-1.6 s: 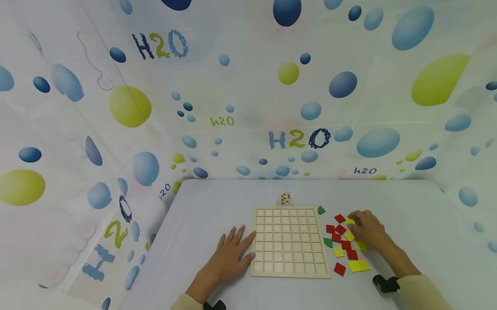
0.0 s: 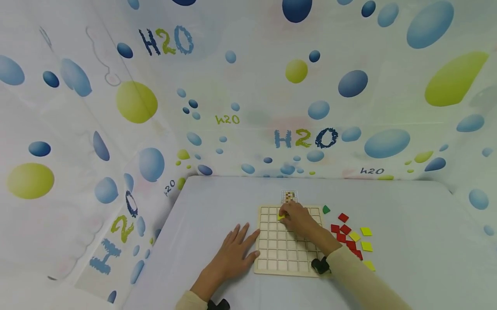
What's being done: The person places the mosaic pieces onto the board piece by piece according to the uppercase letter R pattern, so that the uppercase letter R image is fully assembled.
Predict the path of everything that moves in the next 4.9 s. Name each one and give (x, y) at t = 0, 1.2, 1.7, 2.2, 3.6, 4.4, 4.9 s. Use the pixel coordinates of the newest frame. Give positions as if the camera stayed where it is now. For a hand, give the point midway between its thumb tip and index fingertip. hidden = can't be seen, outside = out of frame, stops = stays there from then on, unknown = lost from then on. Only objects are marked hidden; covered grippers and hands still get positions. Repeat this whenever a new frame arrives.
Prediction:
red square tile: (343, 217) (343, 217) (341, 213) (338, 204) (288, 221) stops
right hand: (274, 219) (336, 216) (334, 215) (328, 207) (281, 224) (340, 234) (362, 236)

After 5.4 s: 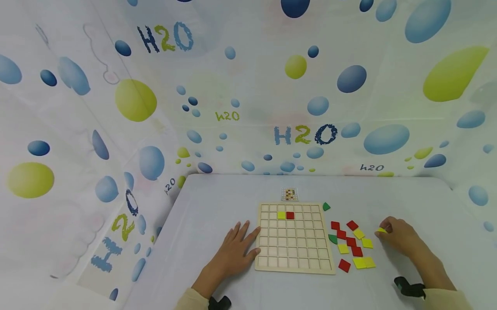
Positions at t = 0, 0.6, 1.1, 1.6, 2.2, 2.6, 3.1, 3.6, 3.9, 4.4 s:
yellow square tile: (381, 230) (371, 221) (323, 209) (298, 215) stops
green quarter-circle tile: (326, 207) (326, 207) (326, 207) (326, 207) (326, 207) (326, 206) (330, 209) (331, 209) (329, 210) (311, 216)
right hand: (372, 231) (363, 223) (315, 211) (292, 217) (292, 218) (314, 207) (324, 211) (322, 211) (321, 211) (303, 218)

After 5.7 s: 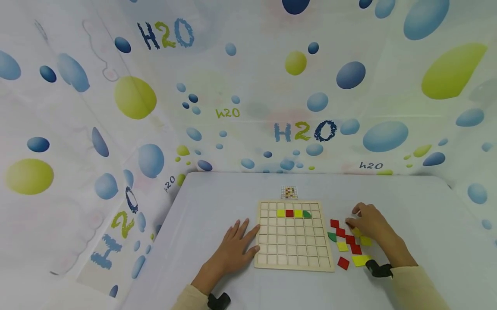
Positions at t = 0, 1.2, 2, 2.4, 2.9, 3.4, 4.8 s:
red square tile: hidden (341, 213) (289, 219) (282, 221) stops
right hand: (343, 218) (334, 215) (283, 219) (275, 225) (274, 224) (292, 221) (322, 224)

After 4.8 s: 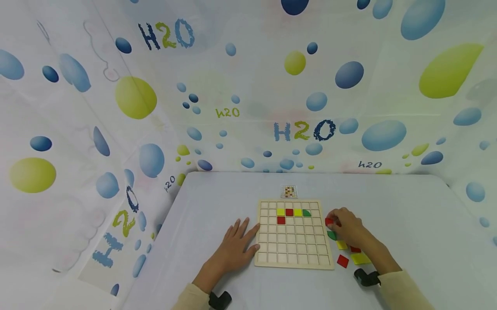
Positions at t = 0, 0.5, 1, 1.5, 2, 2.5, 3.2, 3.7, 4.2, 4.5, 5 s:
red square tile: (329, 221) (315, 219) (307, 221) stops
yellow square tile: (357, 230) (357, 230) (357, 230) (357, 230) (357, 229) (351, 221) (337, 214) (319, 212) (288, 224) (282, 229) (281, 229)
right hand: (322, 223) (308, 219) (300, 223) (305, 224) (348, 229) (344, 223) (330, 216) (311, 213) (281, 226) (275, 232) (276, 232)

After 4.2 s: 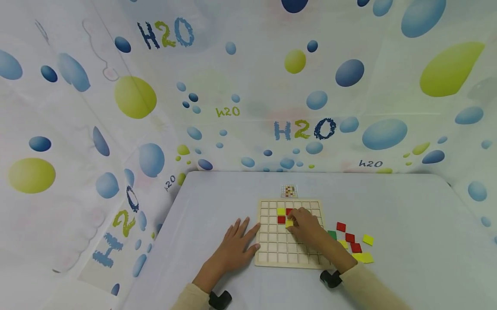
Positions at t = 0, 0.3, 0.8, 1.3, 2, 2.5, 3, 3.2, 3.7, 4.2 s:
red square tile: (341, 227) (341, 227) (341, 227) (341, 227) (337, 222) (333, 218) (325, 212) (312, 214) (291, 227) (290, 229)
right hand: (282, 225) (275, 231) (277, 232) (323, 225) (329, 224) (325, 219) (315, 213) (303, 216) (282, 229) (282, 231)

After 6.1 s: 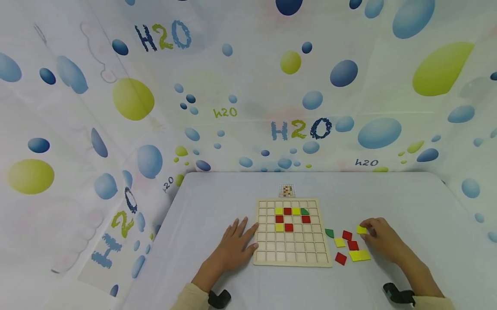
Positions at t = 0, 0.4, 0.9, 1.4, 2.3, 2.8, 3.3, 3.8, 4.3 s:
yellow square tile: (362, 230) (355, 224) (332, 217) (299, 228) stops
right hand: (355, 232) (347, 226) (324, 219) (293, 229) (309, 226) (326, 234) (324, 229) (325, 229) (319, 227)

